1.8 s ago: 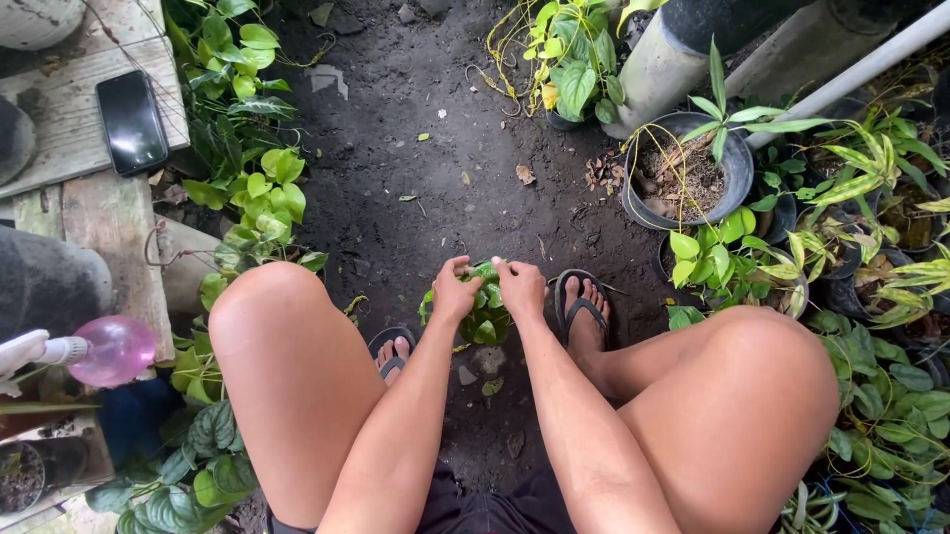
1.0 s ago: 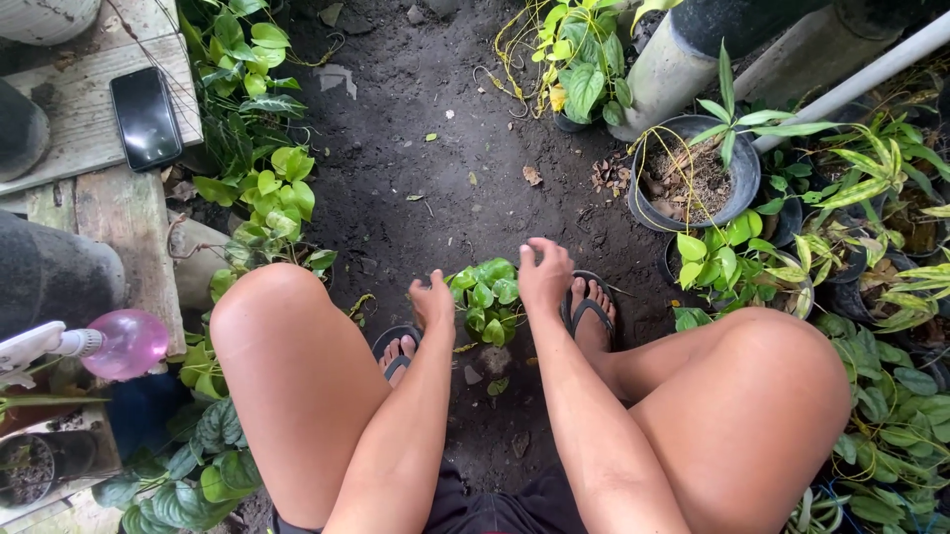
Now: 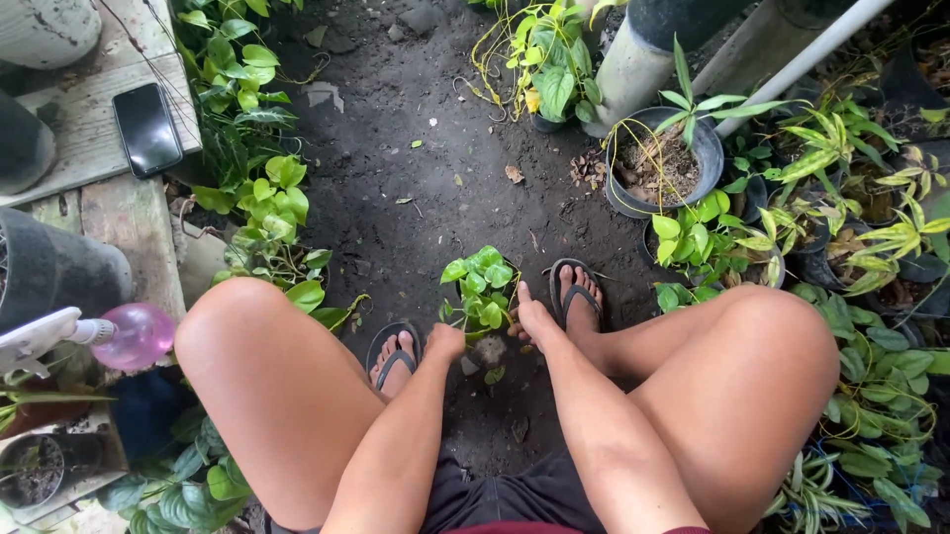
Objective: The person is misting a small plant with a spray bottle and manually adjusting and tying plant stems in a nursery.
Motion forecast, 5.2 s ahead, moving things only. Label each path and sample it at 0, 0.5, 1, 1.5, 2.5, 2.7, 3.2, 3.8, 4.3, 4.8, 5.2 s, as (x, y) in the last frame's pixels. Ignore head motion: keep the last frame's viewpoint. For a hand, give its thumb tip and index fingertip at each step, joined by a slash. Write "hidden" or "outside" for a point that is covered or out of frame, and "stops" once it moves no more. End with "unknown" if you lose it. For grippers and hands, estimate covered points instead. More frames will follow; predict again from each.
green pothos in hanging pot with yellow cord: (482, 294) (473, 302) (478, 327) (473, 331) (483, 308) (481, 307) (484, 307) (477, 319) (471, 305) (469, 303) (478, 304)
left hand: (454, 331)/(440, 328) (531, 368)/(508, 341) (536, 300)/(526, 329) (543, 198)/(510, 178) (502, 262)/(499, 263) (495, 264)/(497, 268) (497, 269)/(496, 271) (533, 204)/(540, 197) (510, 234)/(512, 234) (513, 242)/(511, 244) (489, 267)/(489, 268)
right hand: (523, 283)/(510, 317) (498, 287)/(493, 314) (526, 262)/(519, 250) (496, 229)/(489, 245) (596, 165)/(582, 154) (615, 171)/(607, 160) (515, 229)/(513, 226) (523, 185)/(515, 181) (557, 188)/(549, 165) (574, 181)/(564, 161) (575, 191)/(564, 175)

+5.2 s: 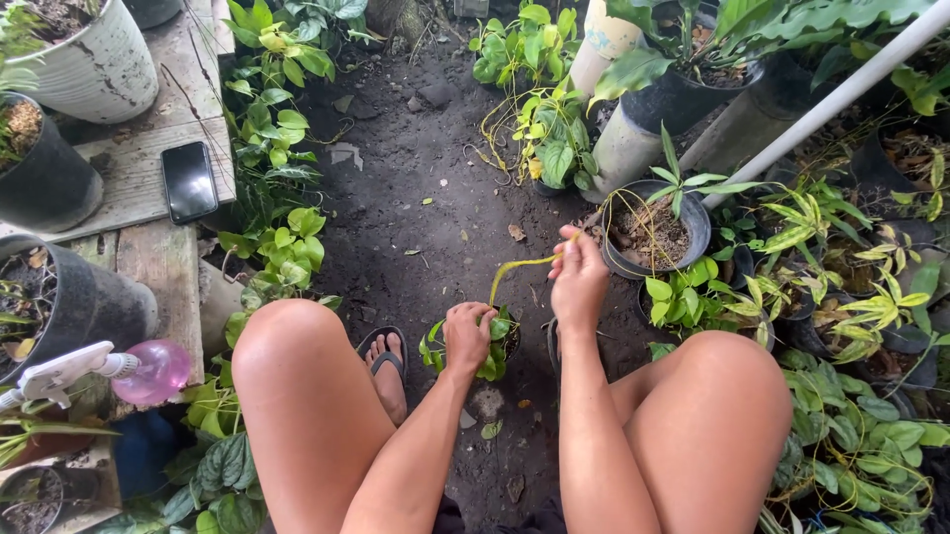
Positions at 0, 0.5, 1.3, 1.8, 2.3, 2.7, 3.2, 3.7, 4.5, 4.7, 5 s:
green pothos in hanging pot with yellow cord: (482, 347) (494, 337) (480, 253) (468, 191) outside hidden hidden hidden hidden hidden hidden
left hand: (493, 313)/(493, 314) (500, 281)/(498, 284) (475, 140)/(469, 148) (455, 139)/(451, 145) outside unknown
right hand: (574, 245)/(564, 230) (509, 284)/(500, 276) (480, 145)/(470, 130) (464, 137)/(452, 126) outside unknown

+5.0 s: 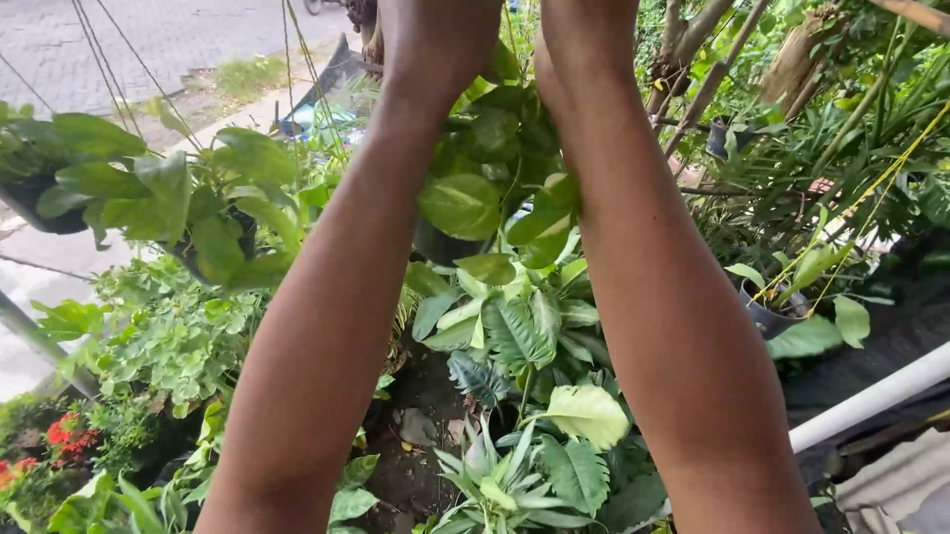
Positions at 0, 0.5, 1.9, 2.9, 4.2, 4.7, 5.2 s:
green pothos in hanging pot with yellow cord: (490, 185) (484, 252) (503, 331) (494, 328) (490, 351) (461, 342) (461, 342)
left hand: (480, 13)/(490, 51) (486, 30)/(490, 75) (478, 327)/(445, 295) (460, 293)/(468, 262) (457, 383)/(442, 356) (390, 366)/(385, 347) (365, 357)/(351, 350)
right hand: (534, 2)/(530, 6) (521, 18)/(533, 17) (530, 321)/(531, 300) (497, 264)/(505, 277) (522, 368)/(528, 334) (512, 375)/(528, 319) (519, 341)/(530, 317)

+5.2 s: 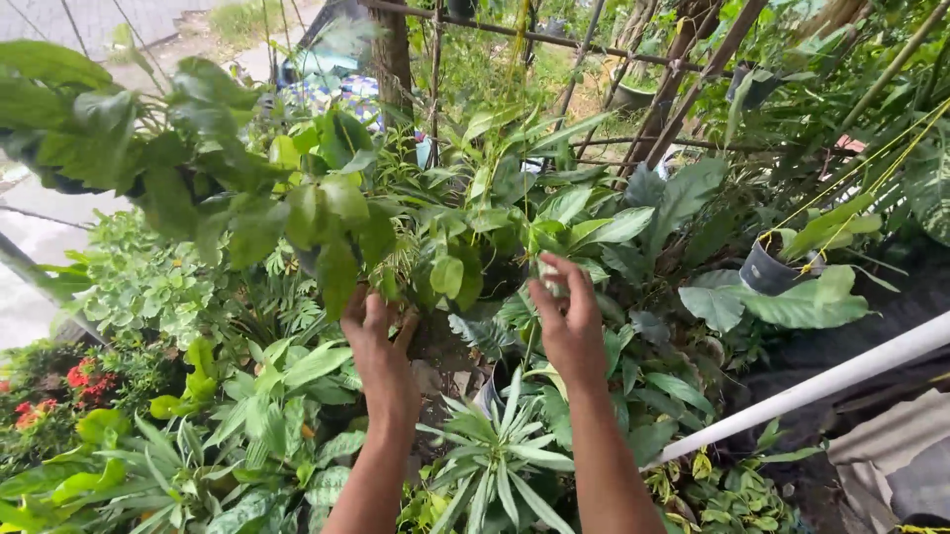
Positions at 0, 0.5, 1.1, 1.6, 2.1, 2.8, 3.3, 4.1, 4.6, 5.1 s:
green pothos in hanging pot with yellow cord: (472, 260) (478, 252) (488, 273) (486, 256) (498, 259) (468, 271) hidden hidden hidden hidden
left hand: (374, 291)/(360, 288) (386, 287)/(402, 266) (430, 271)/(416, 268) (457, 285)/(454, 279) (478, 268)/(475, 253) (401, 504)/(424, 501) outside outside outside outside
right hand: (531, 281)/(542, 259) (520, 232)/(538, 203) (536, 277)/(534, 271) (496, 296)/(496, 270) (531, 275)/(524, 251) (457, 519)/(438, 501) outside outside outside outside

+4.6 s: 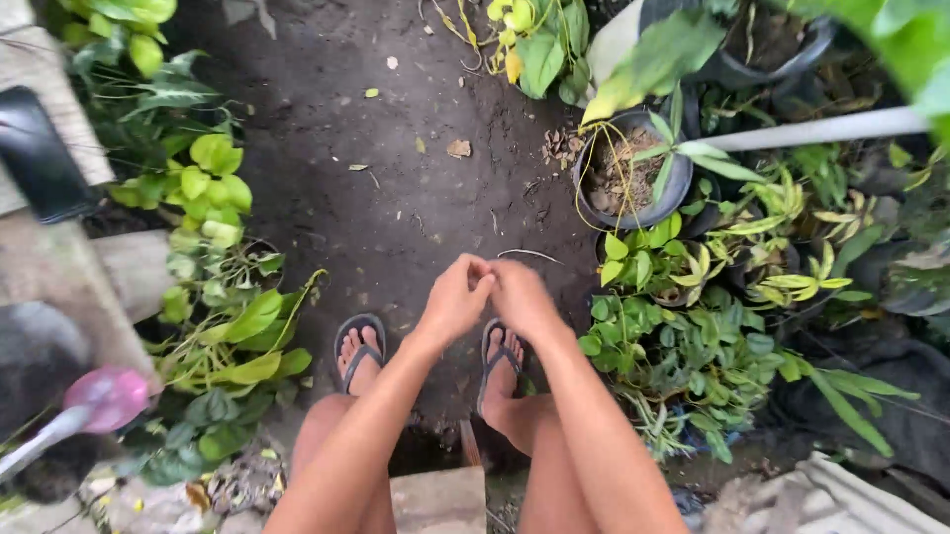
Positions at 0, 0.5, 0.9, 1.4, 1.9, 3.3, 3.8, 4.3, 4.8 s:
lime pothos in hanging pot with yellow cord: (638, 255) (638, 255) (645, 288) (676, 381) (628, 412) (440, 381) (424, 385) (420, 370) (426, 363)
left hand: (488, 276)/(486, 272) (524, 250)/(528, 221) (576, 301)/(584, 264) (694, 326)/(710, 283) (688, 337)/(687, 326) (433, 333)/(435, 332) (364, 353)/(367, 347) (343, 338)/(345, 326) (368, 336)/(378, 320)
right hand: (485, 278)/(477, 274) (584, 242)/(637, 202) (688, 240)/(685, 230) (720, 311)/(727, 290) (703, 326)/(703, 320) (442, 330)/(438, 313) (390, 338)/(377, 321) (361, 333)/(364, 328) (378, 362)/(393, 346)

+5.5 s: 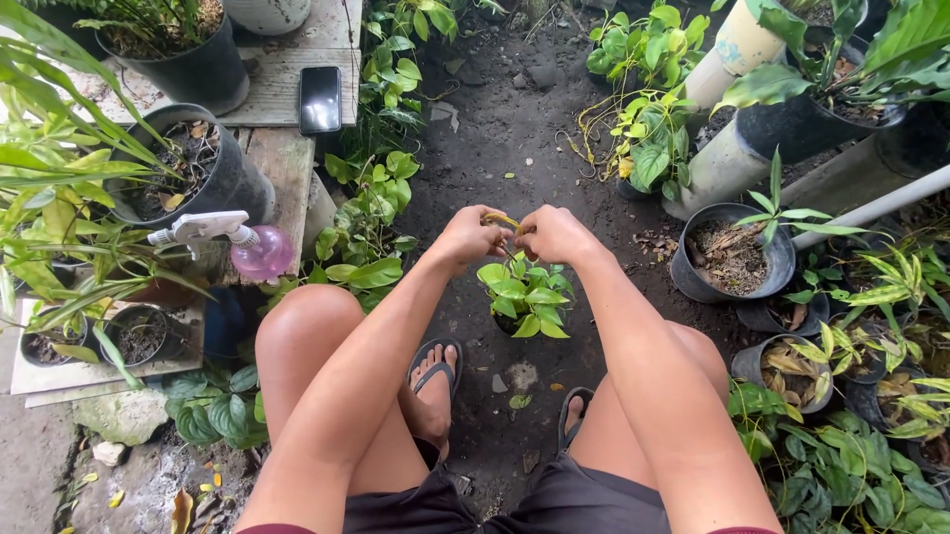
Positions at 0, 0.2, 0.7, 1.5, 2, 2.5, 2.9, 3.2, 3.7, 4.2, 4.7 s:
pink spray bottle: (257, 251) (257, 251) (257, 251) (243, 264) (432, 315) (576, 371) (528, 422) (532, 408) (529, 394) stops
left hand: (502, 234)/(502, 219) (494, 234)/(493, 222) (458, 229)/(459, 197) (218, 255)/(216, 245) (405, 287)/(415, 277) (535, 279)/(527, 287) (514, 322)/(511, 313) (525, 317)/(525, 326) (534, 325)/(527, 332) (532, 322)/(528, 328) (525, 340)/(527, 323)
right hand: (520, 239)/(519, 247) (506, 246)/(507, 255) (478, 221)/(470, 201) (258, 273)/(231, 236) (392, 330)/(385, 258) (571, 354)/(590, 312) (528, 408)/(532, 375) (528, 399)/(534, 366) (527, 386)/(531, 358) stops

